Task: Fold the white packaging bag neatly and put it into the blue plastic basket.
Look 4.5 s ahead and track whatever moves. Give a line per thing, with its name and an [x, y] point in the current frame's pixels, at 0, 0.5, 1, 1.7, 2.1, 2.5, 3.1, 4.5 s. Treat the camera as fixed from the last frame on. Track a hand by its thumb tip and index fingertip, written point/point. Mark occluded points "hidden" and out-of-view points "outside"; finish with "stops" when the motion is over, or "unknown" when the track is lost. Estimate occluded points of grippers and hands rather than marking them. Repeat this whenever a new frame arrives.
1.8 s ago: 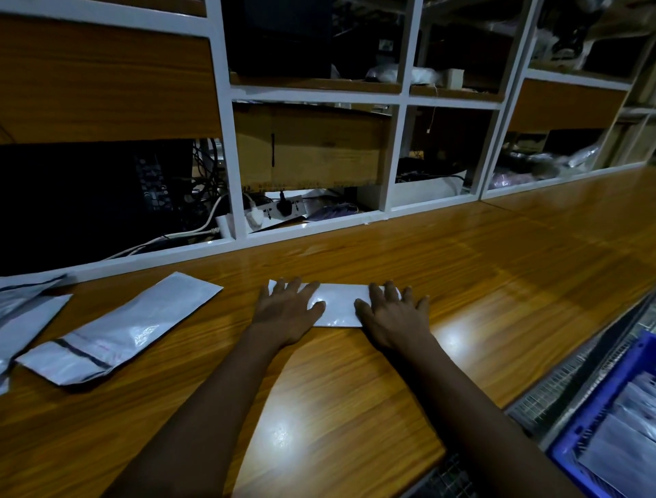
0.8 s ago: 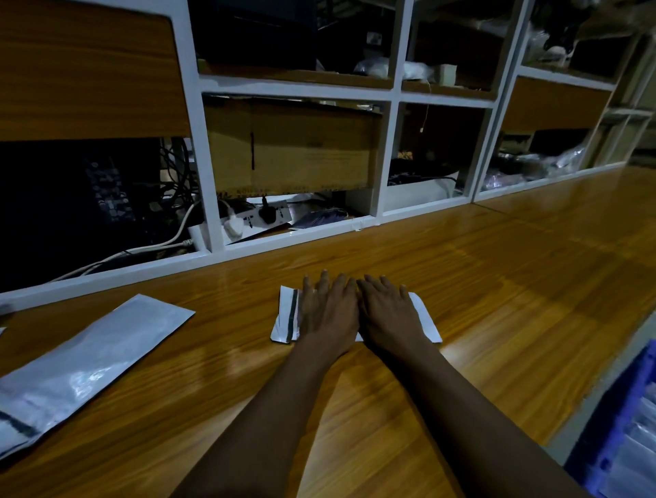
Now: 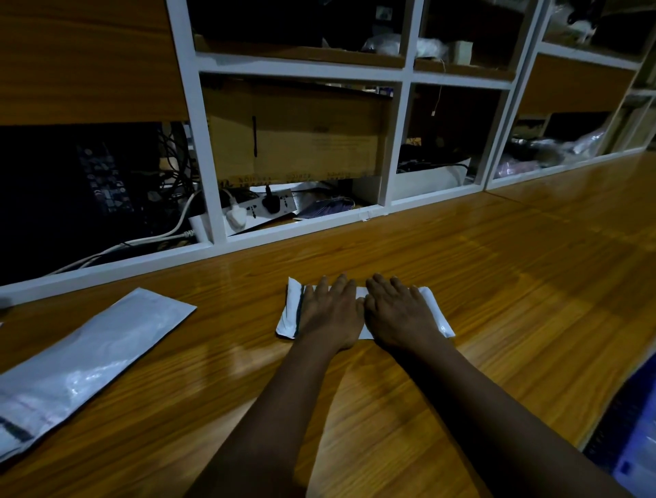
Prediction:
left hand: [360, 296]/[351, 273] [344, 285]/[317, 271] [331, 289]/[309, 269] [354, 295]/[358, 284] [368, 310]/[364, 289] [354, 301]/[361, 280] [347, 328]/[320, 280] [358, 290]/[356, 265]
right hand: [366, 302]/[371, 278] [377, 291]/[398, 279] [391, 299]/[399, 280] [371, 298]/[368, 285] [372, 301]/[364, 286] [372, 313]/[367, 280] [389, 335]/[395, 283] [359, 290]/[365, 272]

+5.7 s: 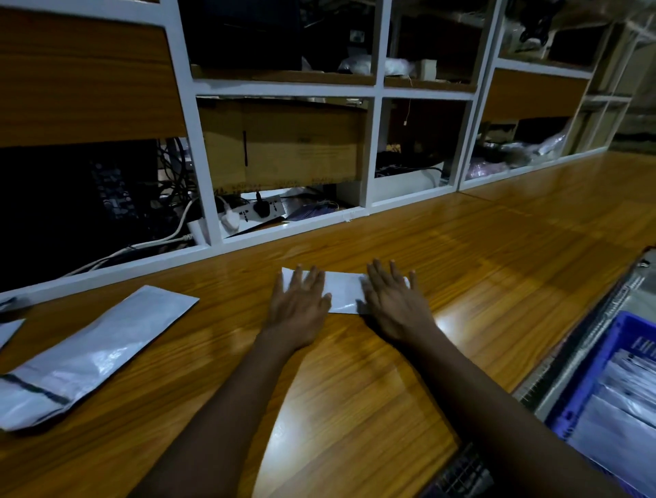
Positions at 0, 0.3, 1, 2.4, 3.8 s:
white packaging bag: [346, 292] [345, 293] [342, 293] [343, 290] [411, 287]
left hand: [328, 291]/[322, 266] [348, 323]/[349, 293] [331, 294]/[328, 268] [342, 295]/[339, 269] [385, 268]/[381, 265]
right hand: [360, 296]/[369, 269] [349, 332]/[349, 300] [353, 304]/[367, 278] [348, 295]/[348, 267] [414, 279]/[422, 277]

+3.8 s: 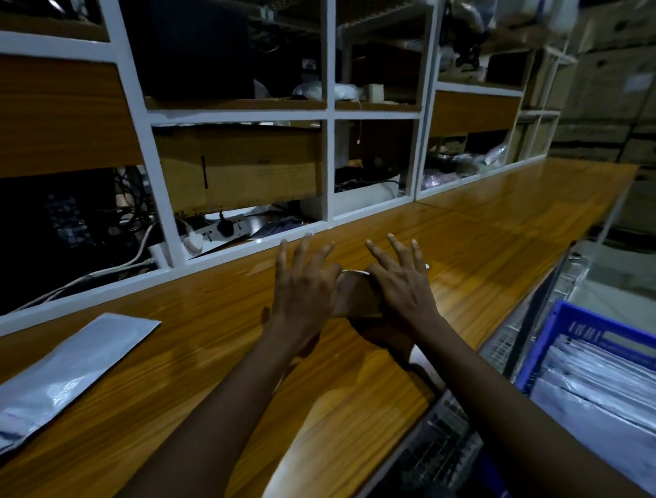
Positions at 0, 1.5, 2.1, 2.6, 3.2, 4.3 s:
white packaging bag: [357, 293] [611, 429] [605, 428] [605, 423] [630, 432] hidden
white packaging bag: [59, 378] hidden hidden hidden hidden [34, 389]
left hand: [337, 277]/[334, 275] [594, 410]/[591, 408] [567, 434]/[594, 383] [562, 430]/[588, 376] [562, 331]/[549, 293] [149, 355]/[128, 334]
right hand: [366, 285]/[373, 283] [600, 439]/[623, 395] [599, 456]/[630, 399] [603, 455]/[633, 397] [579, 330]/[595, 302] [205, 313]/[209, 290]

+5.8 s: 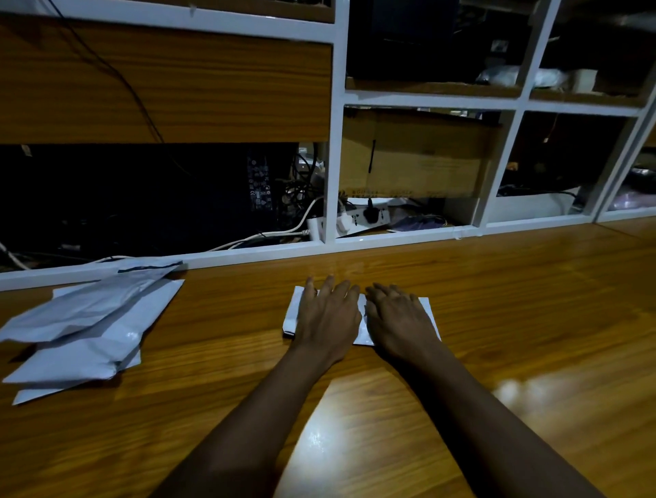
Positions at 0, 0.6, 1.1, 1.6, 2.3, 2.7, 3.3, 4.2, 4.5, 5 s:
left hand: [350, 321]/[345, 306] [369, 315]/[363, 291] [351, 308]/[346, 286] [329, 309]/[321, 285] [395, 308]/[400, 281] [382, 323]/[383, 307] [354, 308]/[345, 284] [362, 328]/[361, 292] [361, 336]/[353, 293] [346, 332]/[320, 290]
right hand: [369, 307]/[367, 289] [367, 313]/[368, 289] [367, 310]/[369, 289] [368, 308]/[369, 288] [394, 313]/[398, 290] [395, 311]/[399, 290] [394, 309]/[398, 290] [369, 317]/[364, 294] [368, 333]/[368, 293] [392, 333]/[405, 299]

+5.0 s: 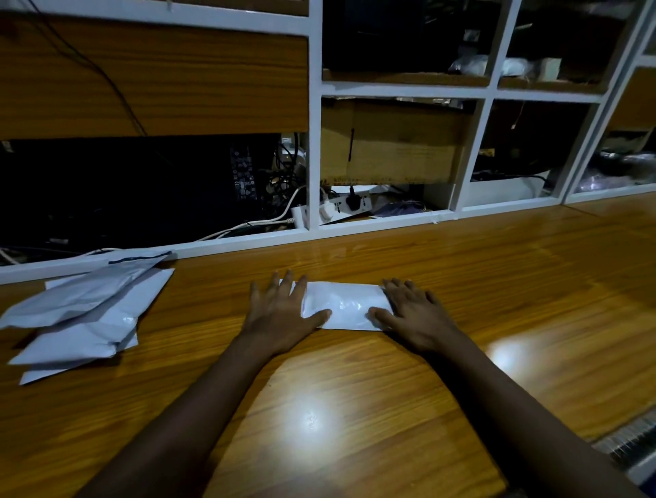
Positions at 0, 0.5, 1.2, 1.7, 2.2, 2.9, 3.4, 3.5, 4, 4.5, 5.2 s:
left hand: [329, 310]/[304, 273] [343, 291]/[338, 261] [340, 296]/[332, 275] [338, 292]/[322, 273] [326, 314]/[315, 280] [316, 338]/[309, 303] [340, 294]/[339, 268] [336, 299]/[337, 274] [317, 293]/[308, 269] [331, 349]/[329, 309] [325, 326]/[324, 318]
right hand: [371, 308]/[383, 278] [340, 292]/[350, 272] [350, 298]/[357, 287] [357, 293]/[361, 278] [373, 331]/[384, 294] [395, 339]/[399, 306] [346, 306]/[357, 287] [349, 301]/[357, 293] [392, 297]/[398, 280] [384, 342]/[379, 310] [376, 320]/[377, 321]

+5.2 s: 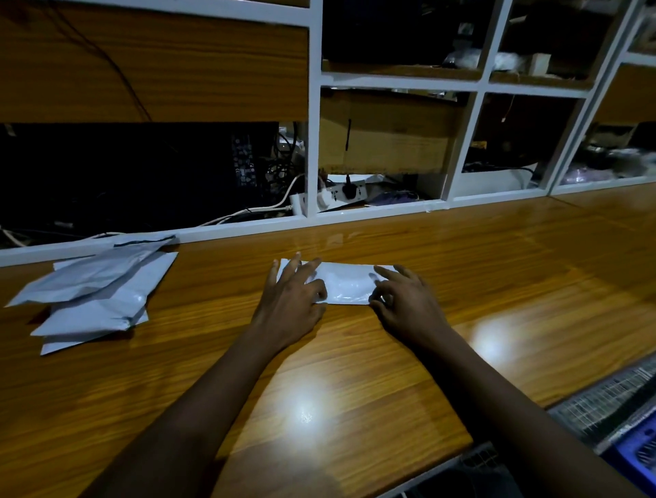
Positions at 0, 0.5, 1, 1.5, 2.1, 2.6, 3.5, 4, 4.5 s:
white packaging bag: [341, 282] [361, 275] [536, 286] outside outside outside outside outside hidden
left hand: [324, 304]/[323, 298] [336, 284]/[334, 287] [520, 247]/[511, 248] outside outside outside outside [508, 270]/[501, 215] [253, 291]/[239, 254]
right hand: [371, 299]/[372, 300] [382, 287]/[380, 274] [560, 263]/[557, 278] outside outside outside outside [522, 276]/[521, 254] [278, 285]/[282, 270]

